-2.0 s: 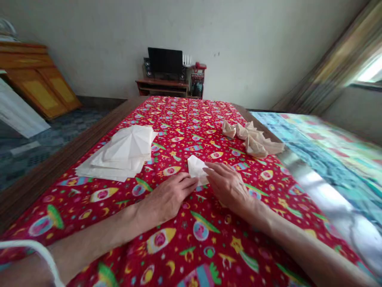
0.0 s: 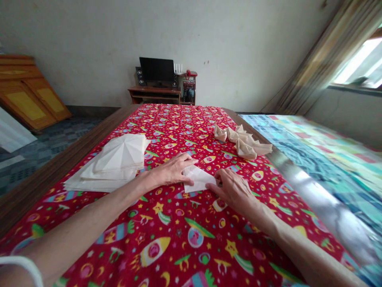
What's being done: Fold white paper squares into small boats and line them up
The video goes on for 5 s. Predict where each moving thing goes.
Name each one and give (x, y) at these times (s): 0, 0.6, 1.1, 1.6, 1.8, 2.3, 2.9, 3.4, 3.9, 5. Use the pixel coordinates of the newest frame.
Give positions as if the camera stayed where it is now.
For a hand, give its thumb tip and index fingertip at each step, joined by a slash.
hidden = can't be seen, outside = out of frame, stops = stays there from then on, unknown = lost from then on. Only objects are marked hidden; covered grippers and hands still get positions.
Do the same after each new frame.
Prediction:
white paper being folded: (198, 178) (197, 178) (194, 177) (194, 177) (193, 176) (195, 175) (193, 176) (194, 176) (195, 168) (194, 172)
left hand: (193, 184)/(199, 163) (192, 183)/(193, 159) (193, 177)/(189, 171) (181, 175)/(188, 176) (174, 177)/(188, 176) (194, 194)/(200, 177) (172, 184)/(181, 178) (188, 177)/(186, 165) (186, 161)/(185, 164) (180, 170)/(177, 177)
right hand: (210, 185)/(218, 183) (213, 177)/(214, 181) (204, 173)/(205, 174) (208, 178)/(206, 179) (209, 183)/(205, 181) (208, 196)/(199, 178) (213, 186)/(206, 182) (204, 177)/(203, 161) (210, 165)/(211, 169) unknown

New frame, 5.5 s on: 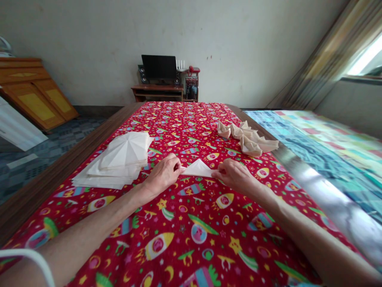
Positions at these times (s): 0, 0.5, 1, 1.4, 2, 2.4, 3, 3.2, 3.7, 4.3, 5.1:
white paper being folded: (198, 169) (198, 167) (198, 166) (198, 168) (195, 168) (194, 168) (192, 158) (198, 164) (198, 170) (197, 177) (195, 178)
left hand: (184, 168)/(180, 169) (200, 189)/(207, 175) (202, 192)/(206, 176) (187, 190)/(193, 176) (181, 176)/(187, 170) (180, 174)/(188, 166) (195, 161)/(199, 155) (194, 164)/(197, 162) (196, 167)/(194, 171) (189, 171)/(195, 174) (186, 178)/(190, 178)
right hand: (214, 173)/(219, 173) (215, 173)/(221, 174) (206, 193)/(200, 175) (212, 193)/(206, 178) (199, 176)/(201, 172) (202, 172)/(203, 173) (203, 166)/(204, 170) (205, 162)/(205, 159) (207, 166)/(208, 171) (206, 171)/(205, 175) (206, 177)/(203, 175)

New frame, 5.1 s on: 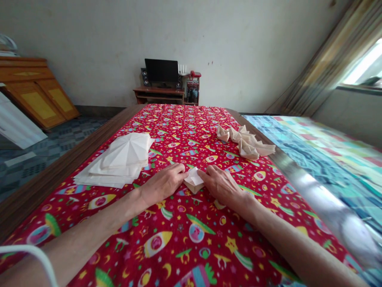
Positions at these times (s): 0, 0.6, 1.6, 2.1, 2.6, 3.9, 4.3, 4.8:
left hand: (186, 178)/(189, 179) (189, 187)/(192, 188) (182, 183)/(181, 186) (185, 183)/(188, 182) (186, 179)/(188, 181) (194, 173)/(183, 176) (193, 174)/(183, 176) (186, 172)/(183, 172)
right hand: (205, 179)/(201, 177) (207, 180)/(202, 178) (203, 184)/(202, 187) (203, 183)/(202, 186) (204, 182)/(200, 184) (202, 175)/(208, 178) stops

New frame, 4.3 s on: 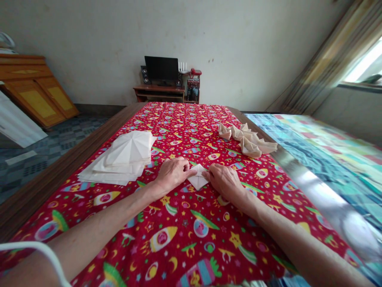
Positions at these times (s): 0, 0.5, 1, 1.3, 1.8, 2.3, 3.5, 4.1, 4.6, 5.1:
white paper being folded: (198, 176) (197, 176) (197, 179) (198, 177) (198, 177) (198, 178) (203, 166) (195, 172) stops
left hand: (196, 171)/(186, 173) (189, 170)/(186, 169) (185, 176)/(200, 171) (174, 181)/(194, 174) (178, 178)/(191, 174) (192, 172)/(187, 174) (194, 163)/(192, 152) (189, 172)/(193, 175) (182, 184)/(198, 183) (190, 181)/(191, 180)
right hand: (205, 173)/(211, 175) (205, 173)/(211, 175) (210, 185)/(195, 175) (224, 193)/(203, 176) (214, 184)/(205, 179) (203, 172)/(205, 174) (209, 161)/(205, 157) (204, 174)/(201, 176) (206, 177)/(200, 178) (203, 182)/(197, 177)

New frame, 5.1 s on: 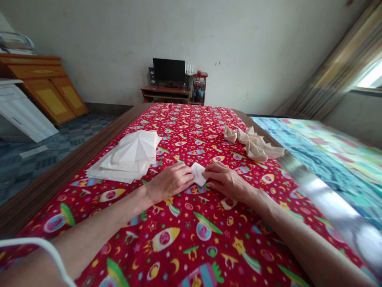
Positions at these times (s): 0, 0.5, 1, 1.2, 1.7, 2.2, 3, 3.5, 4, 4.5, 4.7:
left hand: (194, 182)/(195, 181) (188, 172)/(187, 176) (190, 170)/(188, 175) (192, 170)/(186, 174) (187, 170)/(182, 175) (197, 180)/(204, 171) (195, 184)/(203, 173) (190, 187)/(195, 175) (185, 173)/(186, 170) (191, 174)/(192, 169) (192, 174)/(193, 169)
right hand: (207, 184)/(201, 179) (205, 169)/(205, 174) (205, 170)/(206, 171) (205, 169)/(207, 171) (204, 170)/(207, 171) (203, 169)/(207, 170) (204, 167)/(208, 168) (207, 184)/(196, 174) (205, 176)/(201, 177) (202, 174)/(200, 161) (202, 174)/(200, 167)

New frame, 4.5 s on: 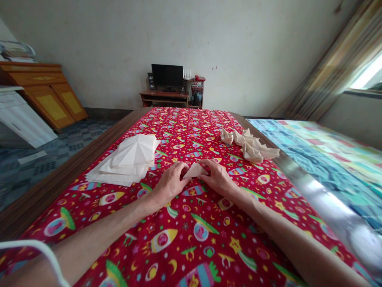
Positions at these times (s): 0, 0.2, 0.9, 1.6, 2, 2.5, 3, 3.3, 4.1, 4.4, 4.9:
white paper being folded: (195, 171) (195, 171) (192, 174) (192, 171) (192, 168) (196, 171) (198, 176) stops
left hand: (189, 176)/(189, 171) (190, 176)/(190, 172) (192, 174)/(191, 169) (188, 166)/(192, 169) (197, 170)/(194, 159) (191, 171)/(199, 159) (191, 173)/(200, 169) (196, 176)/(198, 174) (196, 182)/(199, 175) (192, 190)/(200, 182) (189, 192)/(201, 184)
right hand: (200, 176)/(198, 164) (199, 176)/(197, 169) (196, 176)/(193, 169) (201, 176)/(197, 177) (200, 172)/(201, 176) (202, 170)/(201, 169) (203, 170)/(202, 174) (205, 176)/(203, 176) (207, 181)/(200, 175) (208, 183)/(201, 176) (210, 188)/(202, 184)

